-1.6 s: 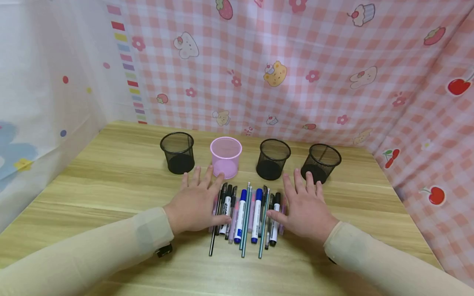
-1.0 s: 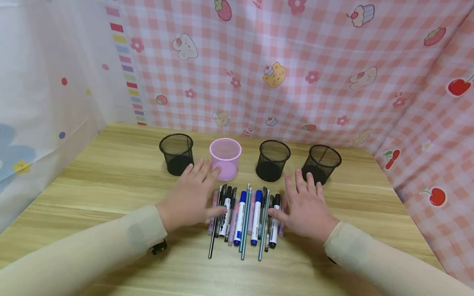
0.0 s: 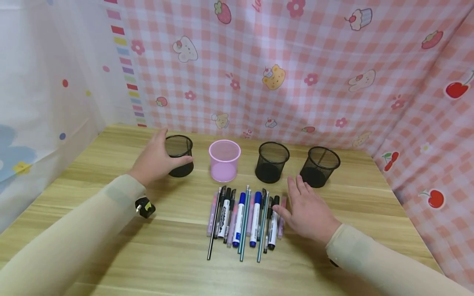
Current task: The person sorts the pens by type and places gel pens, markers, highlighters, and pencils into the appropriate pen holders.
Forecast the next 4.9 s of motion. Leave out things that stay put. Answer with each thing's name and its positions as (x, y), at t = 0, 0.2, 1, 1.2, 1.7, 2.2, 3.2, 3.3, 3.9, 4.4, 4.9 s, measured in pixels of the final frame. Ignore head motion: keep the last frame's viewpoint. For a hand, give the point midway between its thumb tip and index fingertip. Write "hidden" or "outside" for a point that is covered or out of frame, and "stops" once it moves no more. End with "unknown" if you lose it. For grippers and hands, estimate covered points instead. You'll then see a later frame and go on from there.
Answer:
pink-purple highlighter: (281, 219) (281, 219) (284, 218) (290, 221) (290, 216) (278, 197) (239, 160) (235, 159) (213, 145) (200, 135) (196, 139)
right hand: (280, 190) (280, 190) (282, 203) (284, 206) (284, 197) (278, 174) (243, 147) (240, 144) (222, 133) (209, 127) (201, 131)

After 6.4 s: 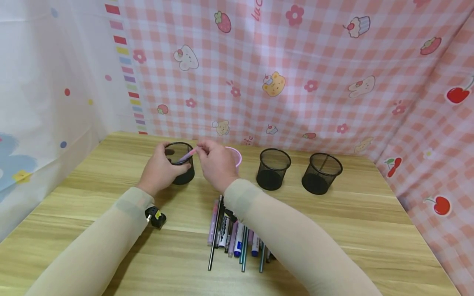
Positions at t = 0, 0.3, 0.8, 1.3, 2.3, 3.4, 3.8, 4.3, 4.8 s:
pink-purple highlighter: (250, 236) (250, 236) (250, 236) (250, 236) (250, 236) (250, 236) (250, 236) (256, 222) (259, 223)
right hand: (196, 147) (197, 148) (211, 147) (244, 159) (267, 196) (248, 200) (248, 201) (251, 206) (254, 207)

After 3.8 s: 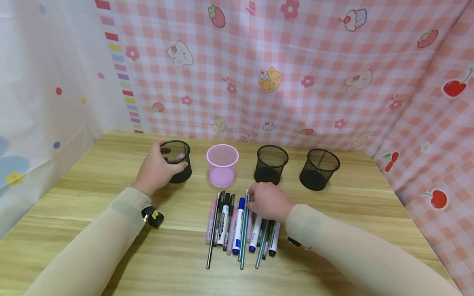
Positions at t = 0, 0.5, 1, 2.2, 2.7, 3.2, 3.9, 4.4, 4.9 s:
pink-purple highlighter: (250, 222) (250, 222) (253, 223) (250, 213) (242, 192) (228, 164) (208, 142) (198, 144) (191, 149)
right hand: (245, 198) (248, 203) (252, 205) (245, 191) (239, 169) (236, 152) (219, 134) (209, 134) (203, 139)

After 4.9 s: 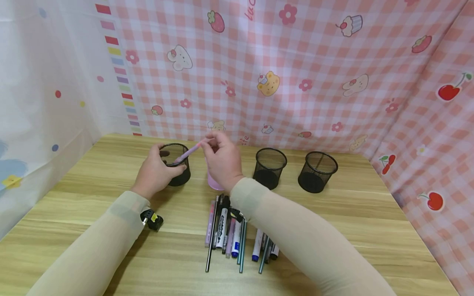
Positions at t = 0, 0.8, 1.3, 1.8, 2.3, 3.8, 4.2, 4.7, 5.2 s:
pink-purple highlighter: (190, 151) (189, 153) (185, 155) (183, 157) (171, 163) stops
right hand: (203, 141) (199, 144) (196, 148) (194, 150) (196, 149) (227, 212) stops

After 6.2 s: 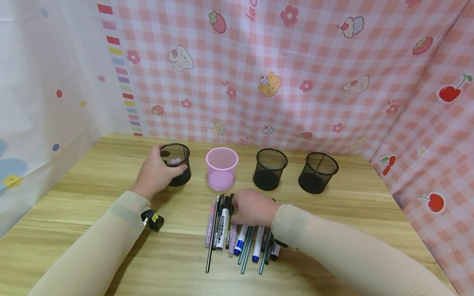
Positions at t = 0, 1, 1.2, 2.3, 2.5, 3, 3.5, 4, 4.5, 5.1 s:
pink-purple highlighter: (233, 235) (236, 235) (237, 234) (235, 220) (234, 217) (227, 202) (222, 183) (213, 166) (203, 149) (195, 146)
right hand: (234, 215) (234, 217) (235, 216) (231, 200) (229, 195) (228, 180) (227, 166) (222, 152) (217, 140) (205, 138)

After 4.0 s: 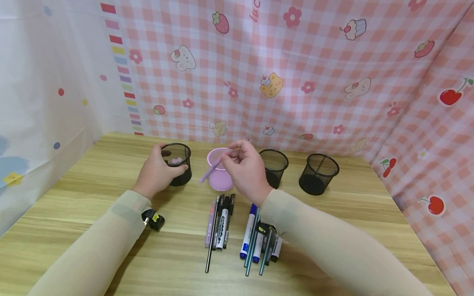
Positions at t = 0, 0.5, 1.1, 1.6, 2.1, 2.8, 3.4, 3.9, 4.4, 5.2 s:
pink-purple highlighter: (215, 166) (204, 149) (196, 146) (190, 151) (187, 155) (175, 163) stops
right hand: (224, 153) (218, 140) (206, 138) (201, 140) (197, 145) (200, 148) (200, 182) (209, 196) (213, 203) (209, 207)

